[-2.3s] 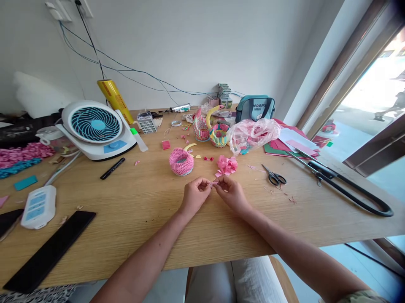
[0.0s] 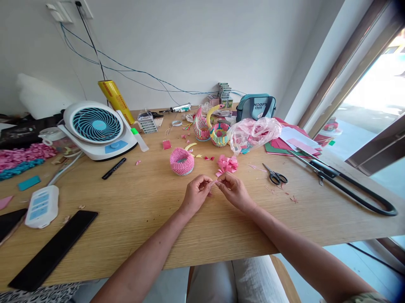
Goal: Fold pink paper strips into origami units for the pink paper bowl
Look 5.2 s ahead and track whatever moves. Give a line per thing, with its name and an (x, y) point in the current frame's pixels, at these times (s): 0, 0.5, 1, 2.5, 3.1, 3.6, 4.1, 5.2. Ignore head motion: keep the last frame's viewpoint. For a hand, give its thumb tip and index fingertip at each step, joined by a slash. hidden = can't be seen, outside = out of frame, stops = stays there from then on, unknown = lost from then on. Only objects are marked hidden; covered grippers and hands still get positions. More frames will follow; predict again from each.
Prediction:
small folded pink paper unit: (215, 183) (215, 182) (215, 182) (216, 183) (232, 167) (234, 167) hidden hidden
small pink paper strip: hidden hidden hidden hidden hidden (202, 181) (202, 181) (216, 183)
left hand: (214, 183)/(213, 186) (214, 184)/(211, 189) (214, 183)/(212, 188) (216, 184)/(214, 190) (207, 179)/(207, 181) (190, 171)/(191, 172) (205, 182)/(201, 183) (216, 185)/(217, 185)
right hand: (216, 183)/(218, 186) (216, 182)/(217, 186) (216, 182)/(218, 186) (217, 183)/(217, 185) (232, 166)/(232, 167) (234, 166)/(236, 171) (220, 179)/(222, 180) (220, 182)/(219, 185)

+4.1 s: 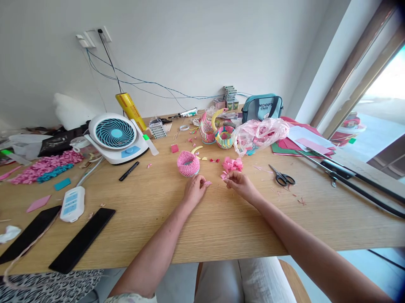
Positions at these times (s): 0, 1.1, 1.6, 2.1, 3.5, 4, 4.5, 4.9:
small pink paper strip: (208, 183) (219, 184) stops
left hand: (210, 183)/(206, 184) (219, 186)/(221, 187) stops
right hand: (223, 180)/(226, 181) (223, 183)/(223, 186) (223, 183)/(222, 186) (223, 184)/(221, 187) (225, 182)/(223, 185) (224, 184)/(222, 186) stops

